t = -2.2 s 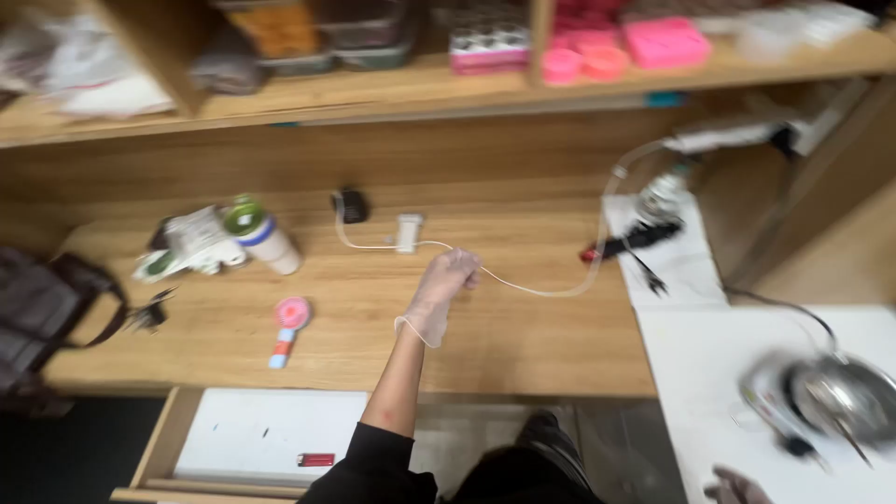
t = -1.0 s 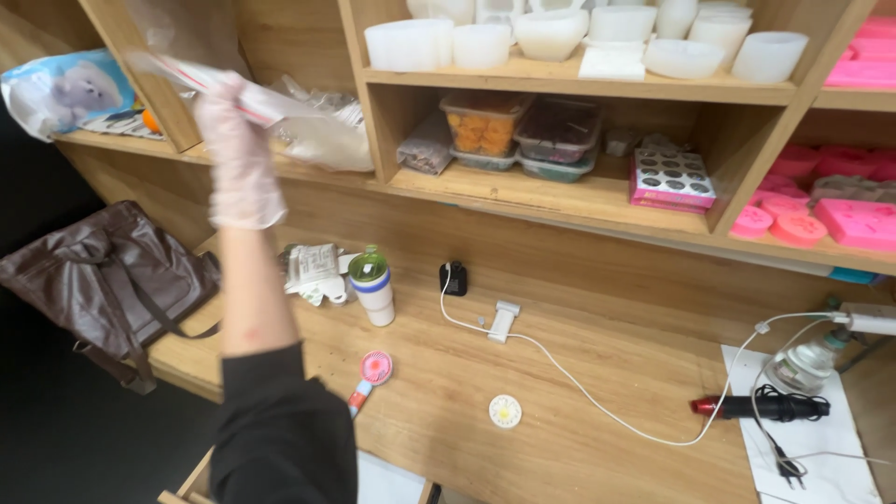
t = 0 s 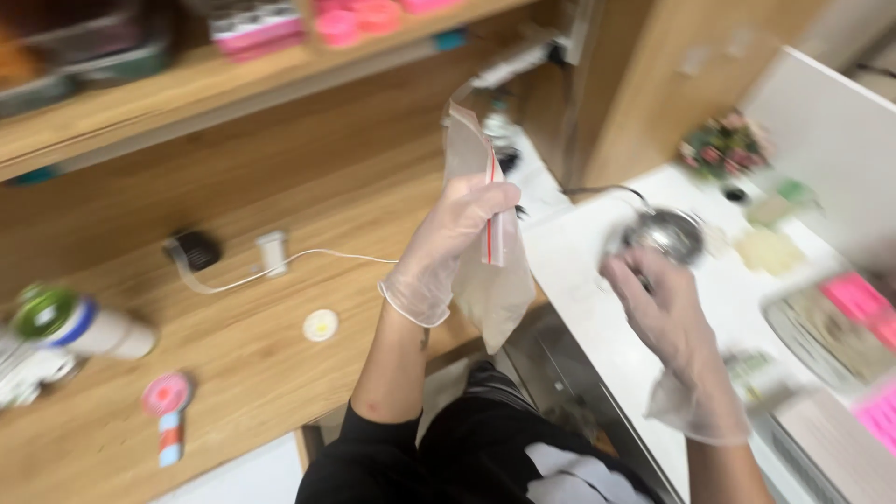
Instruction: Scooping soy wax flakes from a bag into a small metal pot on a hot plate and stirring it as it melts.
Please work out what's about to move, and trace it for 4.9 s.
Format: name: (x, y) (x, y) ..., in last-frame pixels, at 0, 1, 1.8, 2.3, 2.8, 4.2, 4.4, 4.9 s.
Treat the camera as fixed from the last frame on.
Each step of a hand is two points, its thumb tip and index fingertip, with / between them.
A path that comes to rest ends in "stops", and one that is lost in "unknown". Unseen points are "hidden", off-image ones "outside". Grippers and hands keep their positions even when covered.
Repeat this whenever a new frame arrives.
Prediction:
clear zip bag of soy wax flakes: (487, 245) (688, 329) (670, 343) (673, 350) (675, 352) (676, 307) (666, 307) (683, 298)
small steel melting pot with wire handle: (662, 238) (662, 238) (662, 238) (662, 238) (662, 238) (662, 238) (662, 238) (689, 257)
left hand: (514, 192)/(508, 212) (714, 304)/(700, 342) (682, 335)/(668, 355) (696, 293)/(680, 341) (695, 285)/(673, 320) (631, 265)/(599, 291) (618, 274)/(591, 298) (635, 248)/(620, 248)
right hand: (609, 274)/(609, 283) (770, 291)/(720, 346) (687, 299)/(660, 333) (674, 309)/(654, 337) (680, 306)/(654, 326) (747, 304)/(755, 341) (732, 307)/(740, 338) (739, 302)/(746, 329)

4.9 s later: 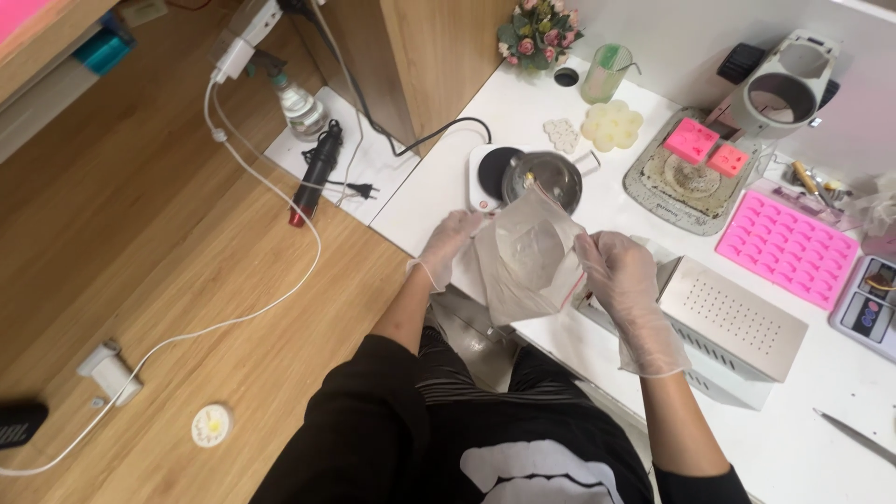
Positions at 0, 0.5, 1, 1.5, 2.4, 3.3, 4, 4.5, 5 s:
clear zip bag of soy wax flakes: (529, 259) (558, 269) (571, 322) (584, 321) (613, 319) (617, 321) (615, 322) (612, 321) (602, 310)
small steel melting pot with wire handle: (542, 182) (588, 197) (595, 188) (542, 138) (516, 139) (516, 139) (516, 139) (518, 141) (516, 158)
long thin gold spoon: (533, 183) (542, 207) (550, 227) (536, 231) (536, 231) (550, 178) (483, 146) (495, 141) (493, 152)
left hand: (478, 212)/(470, 212) (514, 234)/(505, 242) (525, 215)/(528, 229) (468, 175)/(473, 190) (499, 240)/(489, 230) (529, 214)/(527, 223) (471, 146)/(454, 150) (463, 174)/(462, 188) (449, 166)/(429, 170)
right hand: (579, 240)/(596, 261) (599, 255)/(611, 271) (616, 305)/(631, 313) (623, 312)/(638, 319) (663, 298)/(660, 310) (672, 306)/(668, 317) (664, 308)/(666, 320) (656, 309)/(657, 319) (637, 289)/(647, 303)

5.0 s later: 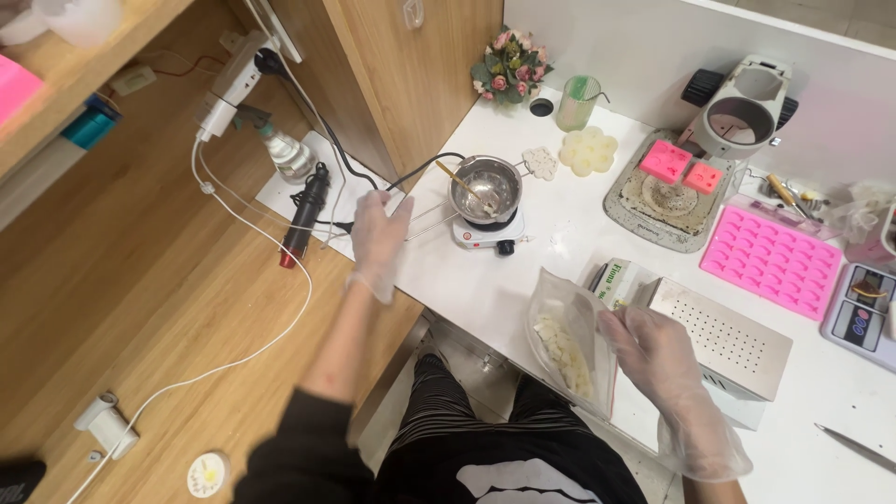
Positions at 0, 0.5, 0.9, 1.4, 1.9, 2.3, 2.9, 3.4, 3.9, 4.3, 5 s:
clear zip bag of soy wax flakes: (571, 340) (516, 354) (478, 383) (497, 321) (469, 333) (433, 319) (367, 300) (397, 328) (389, 305) (383, 317) (371, 309)
long thin gold spoon: (463, 186) (463, 186) (463, 186) (463, 186) (463, 186) (463, 186) (463, 186) (493, 162) (531, 132) (386, 275) hidden
left hand: (417, 207)/(399, 211) (478, 315)/(469, 275) (454, 320)/(451, 325) (451, 282)/(451, 270) (361, 331)/(383, 320) (370, 315)/(420, 290) (331, 322)/(361, 295) (345, 319)/(377, 301) (352, 290)/(369, 275) (341, 288)/(367, 271) (352, 290)/(369, 277)
right hand: (602, 318)/(614, 331) (531, 326)/(537, 334) (506, 255)/(506, 266) (531, 260)/(537, 246) (493, 284)/(492, 276) (454, 277)/(450, 268) (481, 182)/(485, 159) (436, 169)/(443, 169) (570, 106)/(568, 117) (423, 286)/(418, 273) (402, 297)/(413, 305)

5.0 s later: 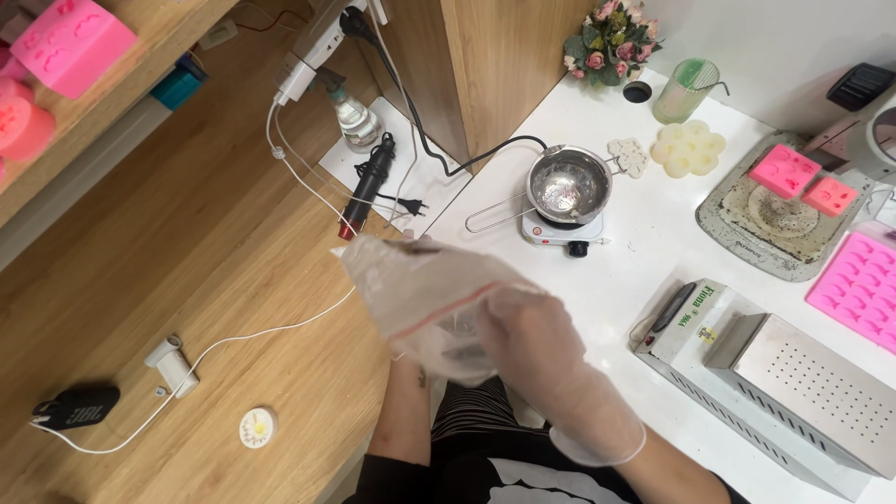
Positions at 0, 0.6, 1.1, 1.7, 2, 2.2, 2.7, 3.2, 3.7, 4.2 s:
clear zip bag of soy wax flakes: (427, 301) (443, 269) (423, 184) (448, 182) (433, 196) (421, 207) (431, 215) (444, 228) (445, 222) (443, 217)
long thin gold spoon: hidden hidden (521, 174) (637, 141) (590, 182) (591, 184) (606, 180) (529, 194) hidden hidden
left hand: (410, 280)/(428, 267) (429, 291)/(427, 271) (379, 198)/(387, 177) (407, 190)/(416, 179) (400, 210)/(402, 200) (385, 215)/(392, 206) (392, 224)/(399, 216) (414, 231)/(416, 214) (413, 231)/(414, 214) (406, 229)/(413, 215)
right hand: (480, 316)/(490, 325) (460, 274)/(447, 258) (575, 172)/(555, 172) (696, 138)/(672, 141) (619, 187)/(613, 181) (607, 193)/(605, 187) (629, 182)/(620, 180) (574, 192)/(564, 188) (483, 214)/(480, 198) (502, 203)/(494, 200)

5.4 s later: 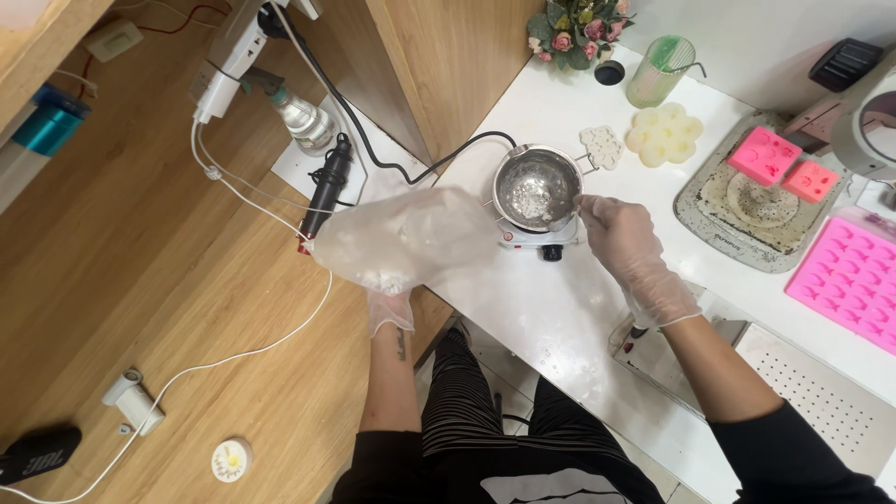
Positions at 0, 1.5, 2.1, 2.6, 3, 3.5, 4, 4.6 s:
clear zip bag of soy wax flakes: (403, 238) (454, 346) (524, 350) (557, 329) (564, 331) (564, 322) (671, 271) (886, 324)
left hand: (375, 253)/(378, 243) (469, 338)/(418, 293) (501, 361)/(505, 323) (504, 389)/(506, 346) (515, 373)/(510, 360) (525, 375)/(529, 365) (523, 397)/(533, 362) (549, 409)/(558, 402)
right hand: (583, 209)/(581, 202) (488, 371)/(494, 342) (547, 369)/(543, 328) (568, 336)/(560, 328) (579, 346)/(569, 338) (568, 382)/(572, 361) (658, 352)/(649, 340) (809, 357)/(799, 318)

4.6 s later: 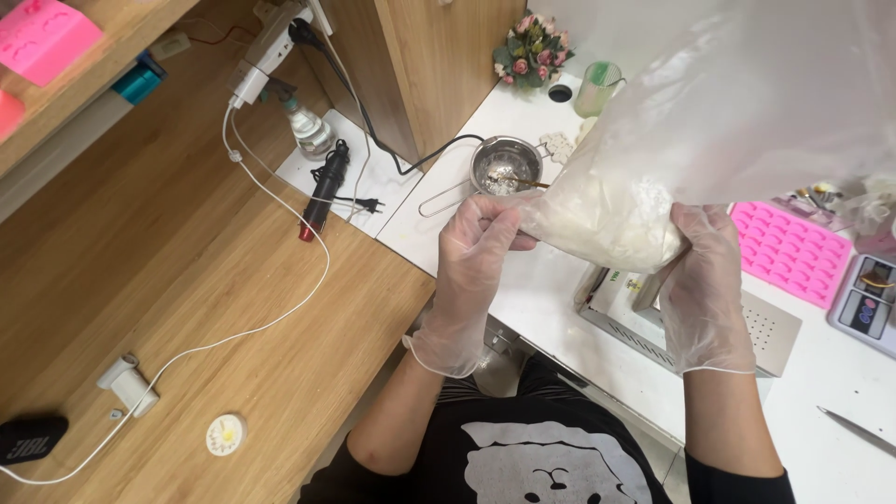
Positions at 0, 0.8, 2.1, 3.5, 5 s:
clear zip bag of soy wax flakes: (700, 140) (776, 216) (765, 225) (765, 238) (576, 168)
left hand: (514, 213)/(520, 213) (781, 444)/(843, 424) (726, 383)/(762, 343) (692, 417)/(718, 400) (442, 211)/(443, 215)
right hand: (682, 205)/(679, 193) (690, 180)/(644, 185) (675, 178)/(639, 189) (726, 200)/(659, 182) (671, 174)/(653, 191)

